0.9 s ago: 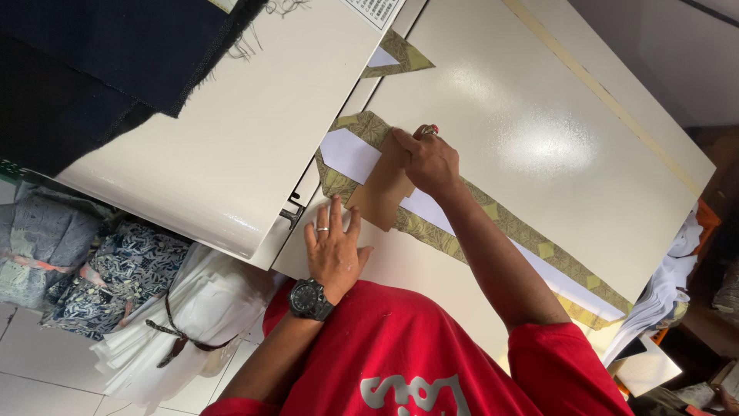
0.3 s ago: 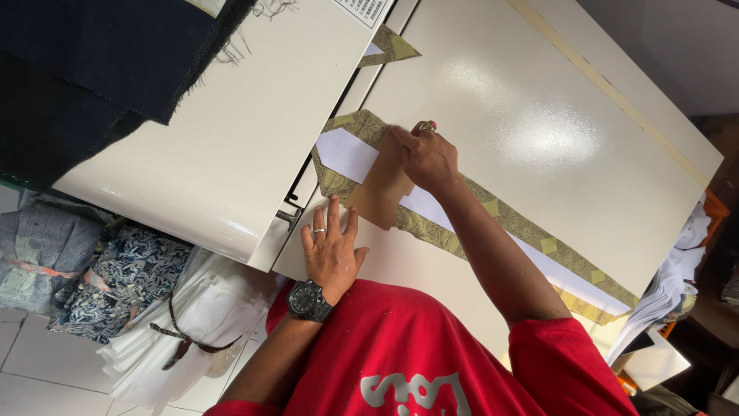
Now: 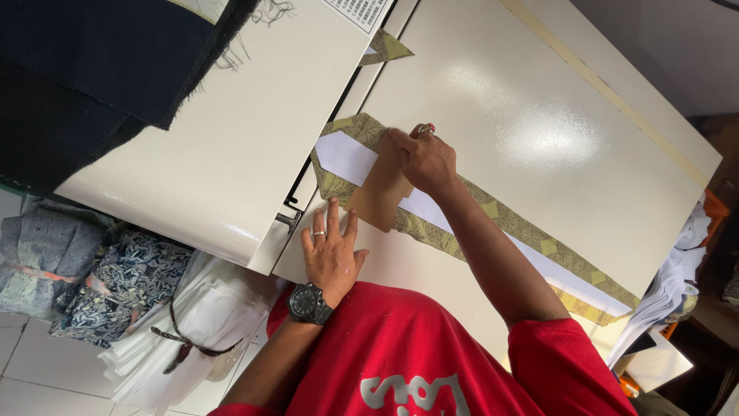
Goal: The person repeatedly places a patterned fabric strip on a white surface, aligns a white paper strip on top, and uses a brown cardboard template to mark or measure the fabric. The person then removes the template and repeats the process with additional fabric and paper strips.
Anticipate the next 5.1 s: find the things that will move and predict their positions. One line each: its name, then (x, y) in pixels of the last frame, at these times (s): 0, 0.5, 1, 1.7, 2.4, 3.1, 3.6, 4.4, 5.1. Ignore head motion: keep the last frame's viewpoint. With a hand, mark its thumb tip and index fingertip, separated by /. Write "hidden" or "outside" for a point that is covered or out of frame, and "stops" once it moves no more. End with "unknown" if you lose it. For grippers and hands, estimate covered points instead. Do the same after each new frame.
brown cardboard template: (382, 186) (381, 185) (382, 187) (450, 224) (550, 276) (566, 288) (559, 282) stops
left hand: (364, 253)/(352, 211) (364, 252)/(351, 211) (363, 254)/(351, 211) (440, 237)/(436, 234) (556, 305)/(562, 278) (578, 317)/(601, 294) (567, 315)/(587, 293) stops
right hand: (401, 141)/(391, 130) (392, 147)/(394, 129) (393, 149)/(403, 136) (496, 211)/(495, 198) (562, 314)/(556, 310) (574, 319)/(570, 315) (573, 319)/(568, 317) (571, 318)/(567, 320) (581, 320)/(583, 315)

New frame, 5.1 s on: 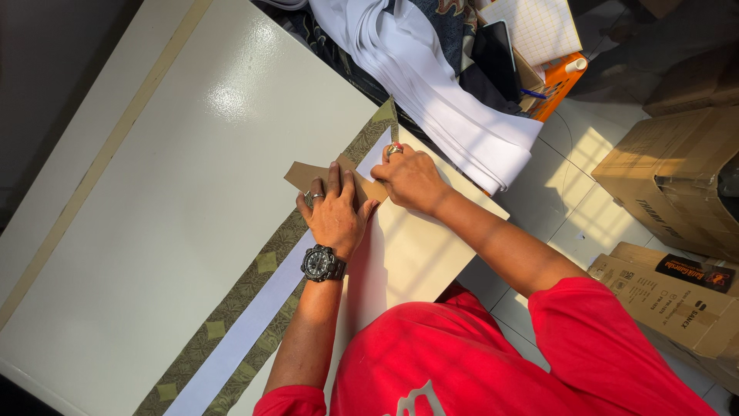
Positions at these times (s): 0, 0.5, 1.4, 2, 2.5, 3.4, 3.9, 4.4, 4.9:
brown cardboard template: (343, 183) (341, 181) (338, 180) (339, 179) (338, 177) (375, 258) (398, 273) stops
olive patterned fabric strip: (253, 275) (253, 275) (253, 275) (253, 275) (253, 275) (242, 287) (259, 300) (235, 294) (220, 304)
white paper strip: (262, 304) (262, 304) (262, 304) (262, 304) (262, 304) (242, 315) (257, 306) (231, 305) (216, 312)
left hand: (377, 205)/(347, 173) (376, 205)/(346, 172) (372, 204)/(343, 172) (373, 203)/(344, 171) (373, 203)/(343, 170) (293, 275)/(240, 267) (233, 367)/(199, 386) (203, 371)/(173, 390) (193, 372)/(165, 392)
right hand: (384, 179)/(378, 176) (374, 179)/(362, 172) (375, 178)/(357, 168) (373, 178)/(357, 165) (378, 178)/(373, 165) (406, 225)/(411, 221) (363, 209)/(359, 178) (339, 190)/(334, 160) (332, 194)/(327, 161)

